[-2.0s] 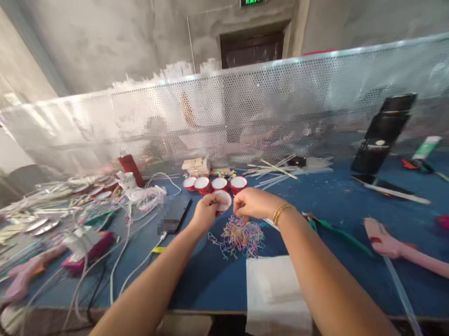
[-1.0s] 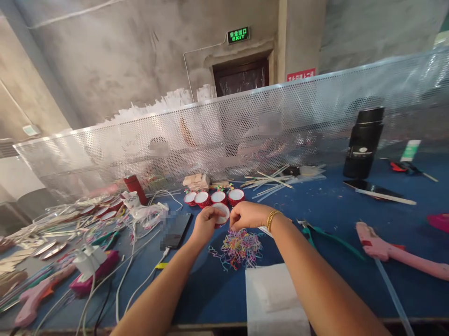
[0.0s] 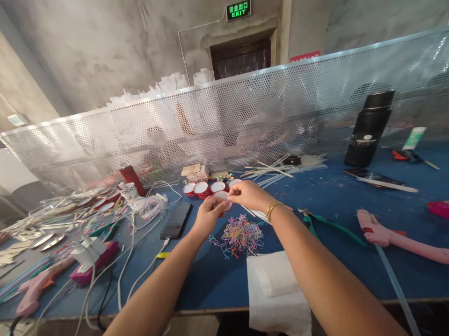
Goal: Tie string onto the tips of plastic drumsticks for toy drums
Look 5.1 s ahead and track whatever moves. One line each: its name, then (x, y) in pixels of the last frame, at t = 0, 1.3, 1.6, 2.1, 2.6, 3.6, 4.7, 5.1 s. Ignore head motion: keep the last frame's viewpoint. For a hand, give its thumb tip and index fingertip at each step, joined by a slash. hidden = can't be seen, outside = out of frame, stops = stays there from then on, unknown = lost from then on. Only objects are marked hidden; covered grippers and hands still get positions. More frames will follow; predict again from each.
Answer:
left hand: (230, 203)/(228, 206) (217, 198)/(208, 188) (219, 195)/(216, 193) (221, 199)/(213, 204) (221, 196)/(215, 203) (217, 194)/(212, 198) (216, 191)/(209, 198) (218, 196)/(212, 199)
right hand: (229, 198)/(230, 202) (221, 214)/(215, 183) (217, 219)/(213, 189) (217, 221)/(213, 193) (216, 221)/(214, 192) (211, 213)/(215, 190) (216, 204)/(217, 191) (219, 185)/(225, 196)

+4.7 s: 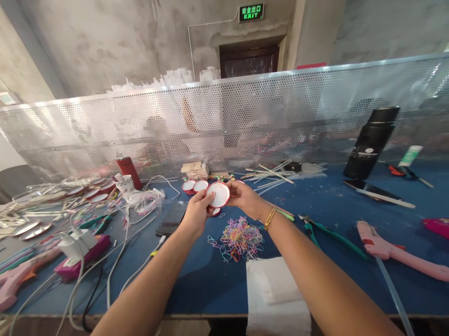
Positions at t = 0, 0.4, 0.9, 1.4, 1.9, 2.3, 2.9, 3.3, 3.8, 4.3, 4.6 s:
red-rimmed white toy drum head: (219, 194) (220, 198) (223, 204) stops
left hand: (221, 190)/(212, 197) (222, 195)/(215, 198) (222, 194)/(219, 201) (231, 201)/(221, 201) (218, 193)/(214, 200) (220, 194)/(218, 197) (222, 196)/(220, 196) (219, 196)/(211, 194) (220, 201)/(215, 200) (219, 204)/(215, 201) (217, 204)/(217, 203)
right hand: (220, 203)/(220, 190) (224, 184)/(228, 196) (221, 191)/(229, 200) (225, 188)/(231, 197) (230, 191)/(233, 197) (237, 216)/(234, 215) (236, 222)/(230, 222) (236, 216)/(233, 218) (238, 212)/(233, 214) (240, 204)/(237, 205) (235, 198)/(234, 199)

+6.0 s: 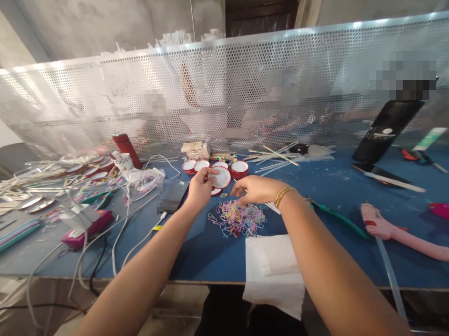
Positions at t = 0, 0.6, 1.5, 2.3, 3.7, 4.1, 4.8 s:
right hand: (240, 204)/(232, 197) (235, 210)/(225, 203) (249, 231)/(247, 209) (256, 225)/(254, 227) (237, 206)/(233, 203) (230, 209)/(225, 208) (238, 196)/(233, 199)

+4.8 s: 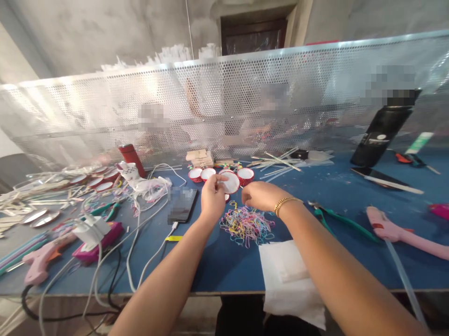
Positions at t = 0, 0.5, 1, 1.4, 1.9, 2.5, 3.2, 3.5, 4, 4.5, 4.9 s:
red-rimmed white toy drum head: (229, 182) (237, 188) (233, 186) (230, 188) (227, 186) (227, 187) (229, 183) (230, 183) (231, 181) (230, 182) (224, 180)
thin orange elastic string: hidden hidden hidden hidden hidden (233, 207) (236, 189) (238, 186) stops
left hand: (221, 186)/(227, 181) (228, 191)/(233, 186) (226, 187)/(229, 178) (223, 184)/(225, 178) (221, 182)/(221, 177) (219, 182)/(219, 177) (228, 188)/(233, 184) (234, 189)/(235, 188) (235, 187)/(235, 187) (231, 187)/(232, 189) (226, 184)/(225, 187)
right hand: (250, 203)/(245, 206) (248, 205)/(246, 209) (246, 200)/(245, 203) (246, 199)/(244, 201) (246, 201)/(241, 201) (240, 205)/(234, 205) (236, 192)/(239, 188) (239, 188)/(241, 183) (239, 187)/(240, 184) (239, 187)/(237, 188) (247, 183)/(242, 185)

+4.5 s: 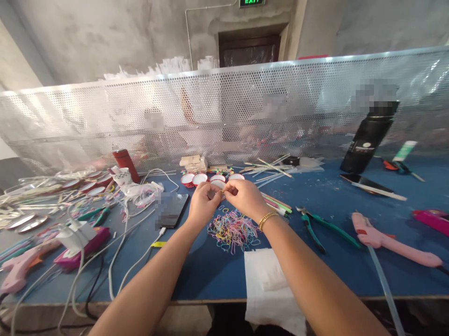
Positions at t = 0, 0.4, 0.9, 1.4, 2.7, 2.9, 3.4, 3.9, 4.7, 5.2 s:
red-rimmed white toy drum head: (217, 189) (213, 187) (215, 189) (224, 195) (226, 196) (226, 195) (220, 186) (216, 185) (226, 191) (226, 191)
thin orange elastic string: (223, 191) (221, 192) (225, 192) (220, 206) (217, 205) (217, 205) hidden hidden (224, 178) (223, 178)
left hand: (219, 193)/(220, 195) (214, 191)/(213, 193) (215, 191)/(205, 182) (224, 192)/(215, 191) (223, 191)/(214, 191) (223, 190)/(214, 191) (217, 181)/(207, 187) (215, 181)/(203, 187) (226, 191)/(220, 183) (226, 191)/(221, 182)
right hand: (227, 194)/(224, 195) (231, 190)/(226, 192) (221, 209)/(222, 173) (215, 215)/(219, 183) (210, 218)/(215, 184) (211, 217)/(215, 183) (216, 194)/(217, 182) (224, 178)/(221, 185) (230, 174)/(224, 183) (230, 174)/(223, 181)

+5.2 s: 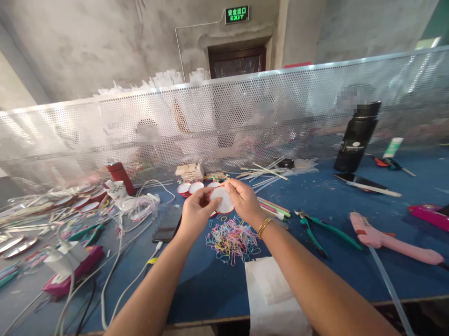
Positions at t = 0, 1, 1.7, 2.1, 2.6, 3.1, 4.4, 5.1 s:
red-rimmed white toy drum head: (222, 200) (225, 191) (230, 188) (231, 187) (223, 197) (220, 203) (224, 196) (220, 201)
left hand: (223, 200)/(217, 191) (229, 196)/(228, 209) (229, 201)/(227, 212) (228, 201)/(228, 210) (213, 190)/(215, 193) (207, 190)/(210, 192) (228, 207)/(220, 201) (215, 192)/(215, 193)
right hand: (225, 182)/(218, 189) (236, 177)/(226, 179) (241, 174)/(231, 177) (241, 173)/(232, 176) (229, 180)/(220, 185) (221, 187)/(213, 192) (229, 180)/(222, 185) (224, 186)/(215, 188)

